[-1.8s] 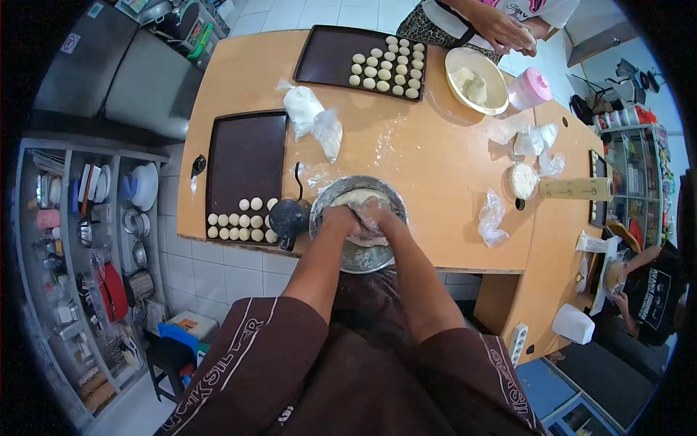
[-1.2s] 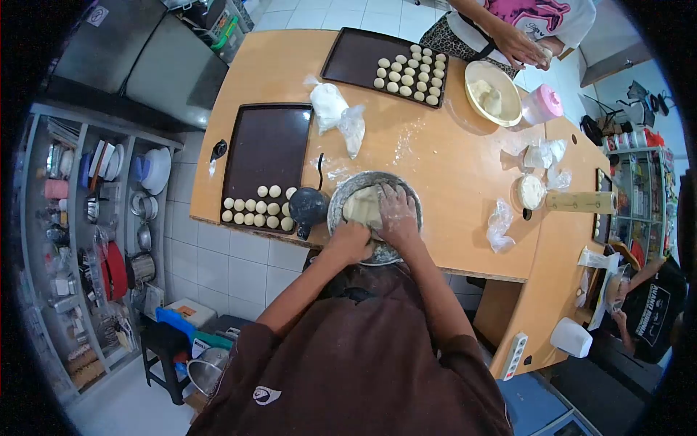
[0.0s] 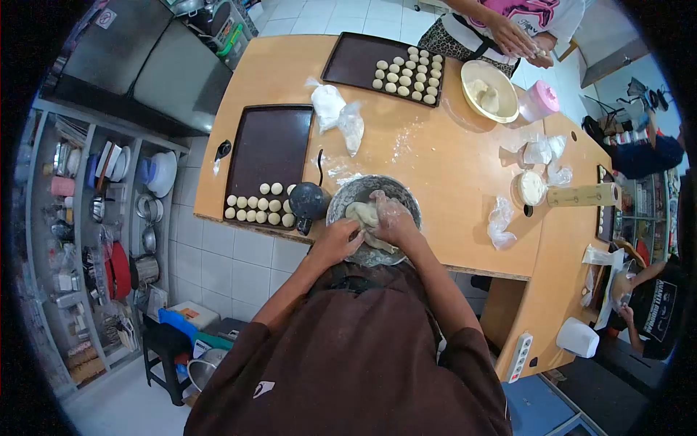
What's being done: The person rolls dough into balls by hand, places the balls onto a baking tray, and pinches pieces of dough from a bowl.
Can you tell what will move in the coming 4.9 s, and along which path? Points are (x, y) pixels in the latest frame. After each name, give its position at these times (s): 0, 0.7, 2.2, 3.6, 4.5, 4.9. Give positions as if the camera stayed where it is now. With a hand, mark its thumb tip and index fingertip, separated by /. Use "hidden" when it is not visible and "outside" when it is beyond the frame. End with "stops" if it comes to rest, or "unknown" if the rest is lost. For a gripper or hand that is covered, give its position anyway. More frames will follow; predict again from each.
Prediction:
large lump of dough: (365, 218) (363, 223) (374, 207) (370, 229) (380, 236) (369, 222)
small piece of dough: hidden hidden hidden hidden (576, 288) (508, 217)
left hand: (363, 235)/(356, 233) (361, 236)/(355, 233) (362, 210)/(354, 205) (368, 198)/(377, 206) (368, 207)/(375, 215) (366, 200)/(370, 210)
right hand: (371, 228)/(374, 199) (370, 232)/(367, 204) (374, 219)/(384, 197) (399, 197)/(396, 203) (583, 256)/(562, 269) (561, 218)/(516, 193)

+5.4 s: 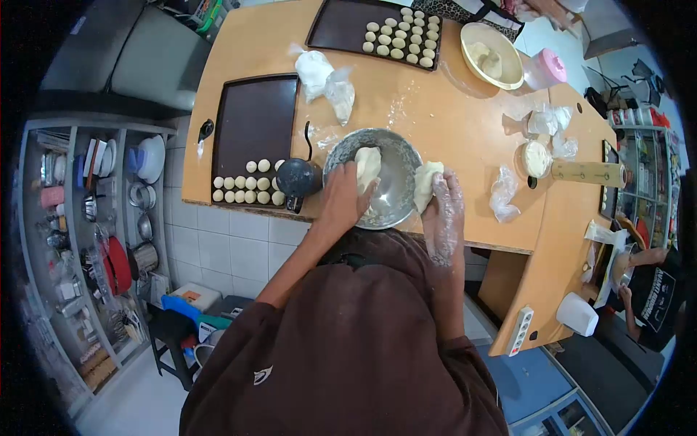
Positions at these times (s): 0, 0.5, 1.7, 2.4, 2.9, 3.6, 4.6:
large lump of dough: (367, 170) (353, 168) stops
small piece of dough: (426, 184) (400, 175) (391, 195) (392, 189) (392, 199) (384, 198) (382, 206)
left hand: (374, 183)/(358, 168) (406, 197)/(401, 159) (398, 209)/(400, 186) (387, 186)/(388, 183) (382, 188)/(384, 182) (375, 187)/(378, 187) (374, 193)/(379, 197)
right hand: (437, 176)/(431, 165) (408, 188)/(410, 173) (402, 202)/(407, 188) (401, 199)/(404, 182) (390, 205)/(393, 189) (385, 207)/(390, 189) (385, 206)/(386, 193)

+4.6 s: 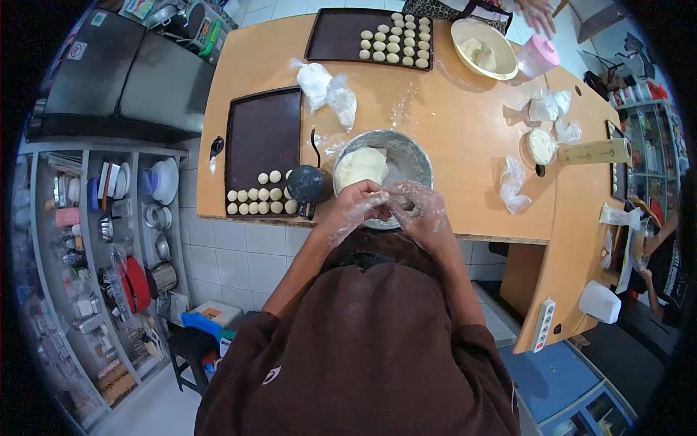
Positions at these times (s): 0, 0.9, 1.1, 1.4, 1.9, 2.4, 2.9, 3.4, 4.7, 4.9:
small piece of dough: (390, 202) (326, 162) (366, 179) (365, 189) (352, 209) (343, 218) (346, 223) (372, 202) (380, 206) (380, 202)
left hand: (381, 190)/(386, 194) (317, 162)/(331, 161) (349, 169)/(366, 168) (352, 183)/(358, 180) (342, 187)/(361, 196) (339, 192)/(339, 216) (349, 206)/(351, 221) (361, 193)/(368, 200) (384, 175)/(370, 194) (387, 175)/(372, 194)
right hand: (392, 201)/(392, 188) (418, 211)/(421, 207) (402, 197)/(407, 187) (384, 200)/(387, 176) (394, 190)/(392, 180) (405, 186)/(409, 179) (385, 186)/(390, 177) (377, 201)/(379, 194) (387, 218)/(385, 205) (390, 213)/(390, 200)

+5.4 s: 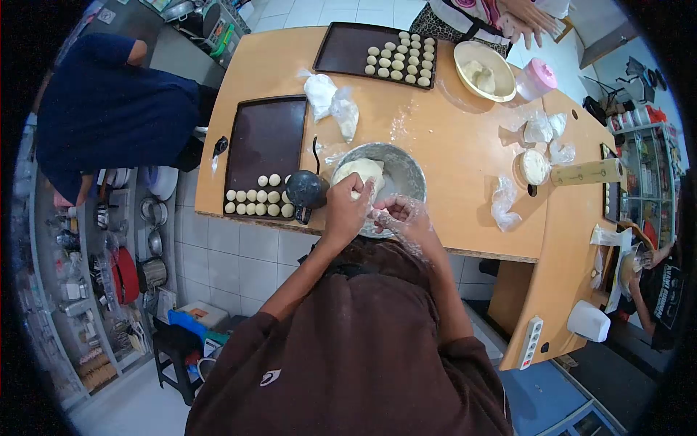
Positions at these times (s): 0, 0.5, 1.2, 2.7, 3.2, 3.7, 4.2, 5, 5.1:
small piece of dough: (366, 204) (365, 211) (336, 200) hidden (373, 214) (376, 215) (379, 216) (367, 222) (368, 225)
left hand: (370, 182)/(357, 195) (367, 183)/(353, 197) (342, 177)/(344, 170) (357, 160)/(392, 124) (365, 194)/(374, 206) (365, 184)/(383, 210) (382, 200)/(385, 217) (368, 200)/(372, 217) (369, 202)/(374, 215)
right hand: (376, 213)/(375, 210) (378, 228)/(381, 227) (391, 203)/(395, 197) (339, 235)/(342, 165) (375, 206)/(375, 179) (372, 212)/(375, 202) (386, 199)/(388, 193) (374, 218)/(375, 207) (375, 213)/(375, 213)

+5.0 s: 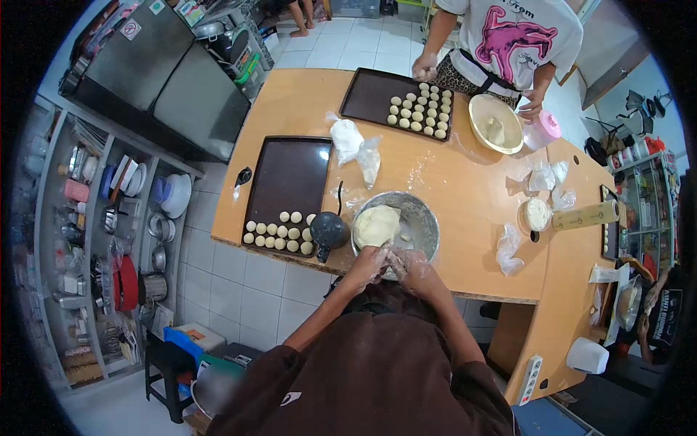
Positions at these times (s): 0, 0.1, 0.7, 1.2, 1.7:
small piece of dough: (386, 265) (387, 267) (379, 268) (367, 254) hidden
left hand: (388, 244)/(391, 260) (390, 246)/(393, 258) (383, 252)/(395, 254) (369, 239)/(374, 240) (387, 234)/(407, 239)
right hand: (393, 262)/(393, 251) (395, 256)/(394, 257) (407, 248)/(411, 245) (399, 247)/(406, 240) (369, 243)/(371, 210)

